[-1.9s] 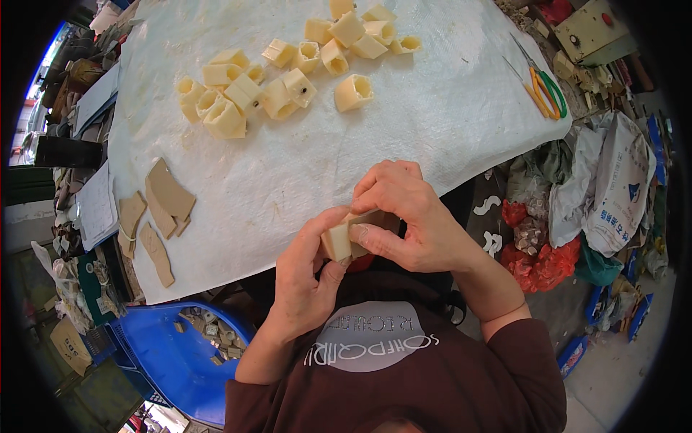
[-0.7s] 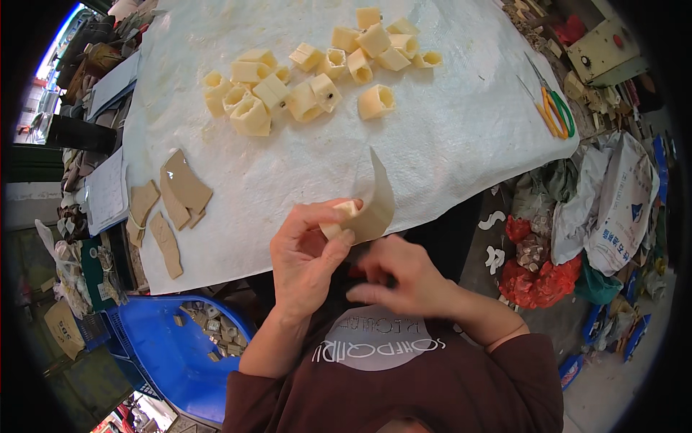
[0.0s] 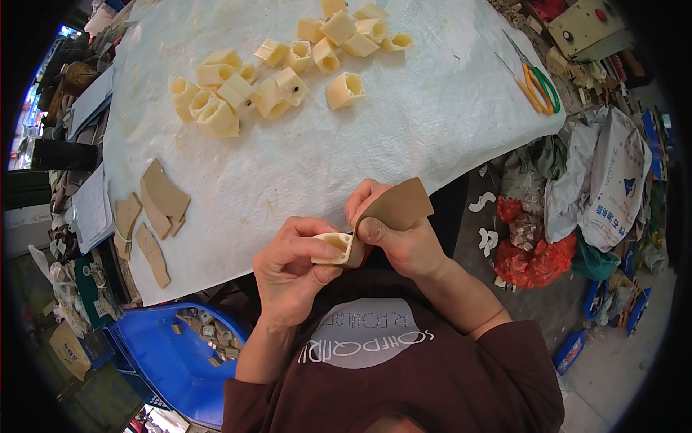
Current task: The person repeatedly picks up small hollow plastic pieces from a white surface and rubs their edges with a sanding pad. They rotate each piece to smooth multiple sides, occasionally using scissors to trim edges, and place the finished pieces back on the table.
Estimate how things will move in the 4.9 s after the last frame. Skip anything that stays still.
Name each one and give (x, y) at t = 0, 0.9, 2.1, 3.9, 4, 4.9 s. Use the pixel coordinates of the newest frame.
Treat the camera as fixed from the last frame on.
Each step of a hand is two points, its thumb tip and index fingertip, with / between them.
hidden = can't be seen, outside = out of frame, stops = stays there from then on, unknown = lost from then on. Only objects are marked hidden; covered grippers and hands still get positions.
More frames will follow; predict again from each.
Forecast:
hollow cream plastic block: (335, 249) (343, 247) (338, 228) (358, 249) (359, 250) (355, 228)
tan curved strip: (391, 209) (375, 218) (368, 217) (360, 249) (362, 251) (356, 229)
left hand: (342, 271)/(334, 252) (358, 271)/(338, 256) (365, 252)/(329, 193) (377, 251)/(352, 234) (378, 253)/(352, 237) (378, 229)/(344, 222)
right hand: (362, 228)/(357, 222) (358, 237)/(365, 223) (362, 219)/(369, 214) (386, 231)/(353, 198) (389, 235)/(346, 199) (380, 215)/(356, 202)

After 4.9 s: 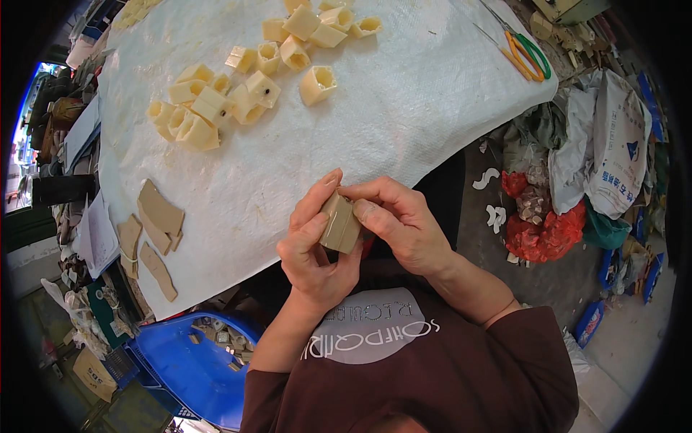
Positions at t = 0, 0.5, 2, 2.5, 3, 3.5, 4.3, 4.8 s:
hollow cream plastic block: (339, 224) (341, 225) (344, 223) (348, 230) (345, 226) (351, 229) stops
tan curved strip: (341, 225) (342, 226) (344, 225) (348, 231) (346, 227) (352, 230) stops
left hand: (366, 222)/(324, 220) (366, 223)/(327, 220) (362, 224)/(333, 221) (368, 232)/(336, 225) (365, 230)/(331, 222) (368, 234)/(342, 227) stops
right hand: (362, 208)/(338, 198) (359, 210)/(337, 202) (354, 231)/(345, 211) (362, 226)/(351, 215) (366, 217)/(350, 204) (366, 219)/(355, 215) (372, 213)/(358, 212) (371, 214)/(360, 212)

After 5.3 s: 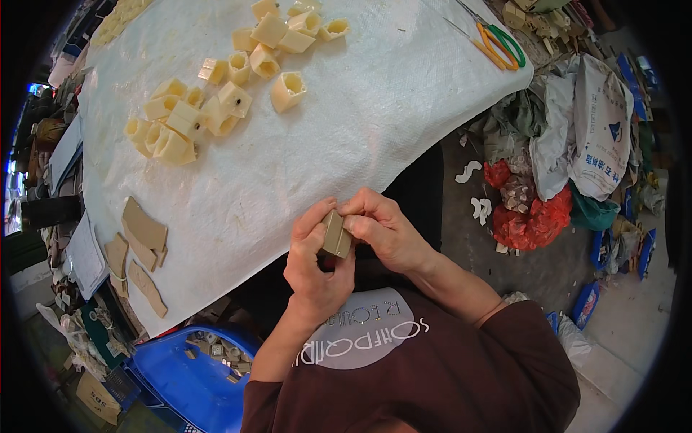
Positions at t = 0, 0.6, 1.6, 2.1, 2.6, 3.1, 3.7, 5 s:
hollow cream plastic block: (336, 235) (331, 233) (337, 242) (325, 234) (327, 229) (323, 225) (321, 227) (329, 233)
tan curved strip: (337, 236) (332, 234) (337, 243) (325, 235) (327, 230) (325, 226) (313, 229) (333, 215)
left hand: (350, 236)/(327, 235) (353, 237)/(320, 228) (350, 243)/(326, 237) (345, 238)/(309, 227) (346, 230)/(316, 226) (341, 227)/(307, 221) (330, 252)/(302, 211) (328, 276)/(332, 193)
right hand: (349, 224)/(340, 222) (345, 227)/(335, 218) (350, 226)/(341, 224) (349, 219)/(329, 212) (336, 231)/(325, 209) (325, 252)/(319, 201) (348, 244)/(317, 203) (332, 247)/(309, 219)

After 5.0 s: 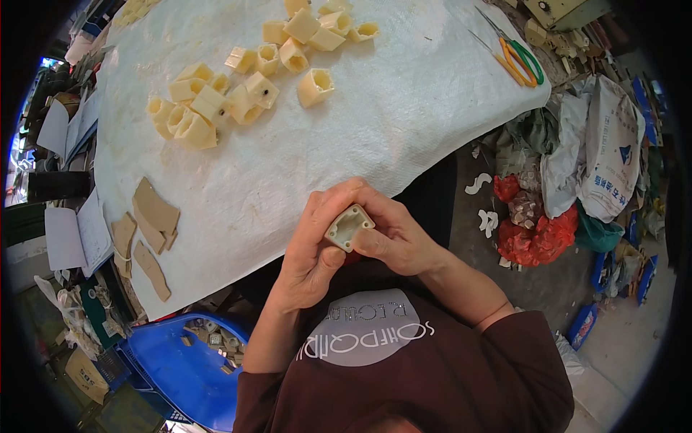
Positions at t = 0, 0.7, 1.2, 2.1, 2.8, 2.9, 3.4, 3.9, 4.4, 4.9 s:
hollow cream plastic block: (349, 227) (337, 233) (332, 242) (341, 247) (349, 234) (360, 222) (360, 176) (329, 211) (305, 236) (314, 246)
tan curved strip: (355, 210) (330, 225) (332, 227) (350, 257) (352, 241) (352, 233) (355, 187) (323, 215) (299, 226) (319, 260)
left hand: (345, 269)/(354, 189) (342, 252)/(358, 209) (286, 221)/(348, 208) (302, 218)/(350, 193) (333, 226)/(358, 193) (338, 213)/(357, 175) (357, 221)/(326, 165) (319, 242)/(309, 196) (288, 242)/(305, 211) (310, 260)/(314, 229)
right hand: (351, 241)/(329, 213) (357, 233)/(334, 215) (346, 264)/(333, 215) (339, 256)/(333, 233) (348, 241)/(343, 209) (356, 231)/(350, 193) (401, 182)/(375, 154) (355, 216)/(337, 195) (321, 231)/(305, 219) (335, 217)/(322, 200)

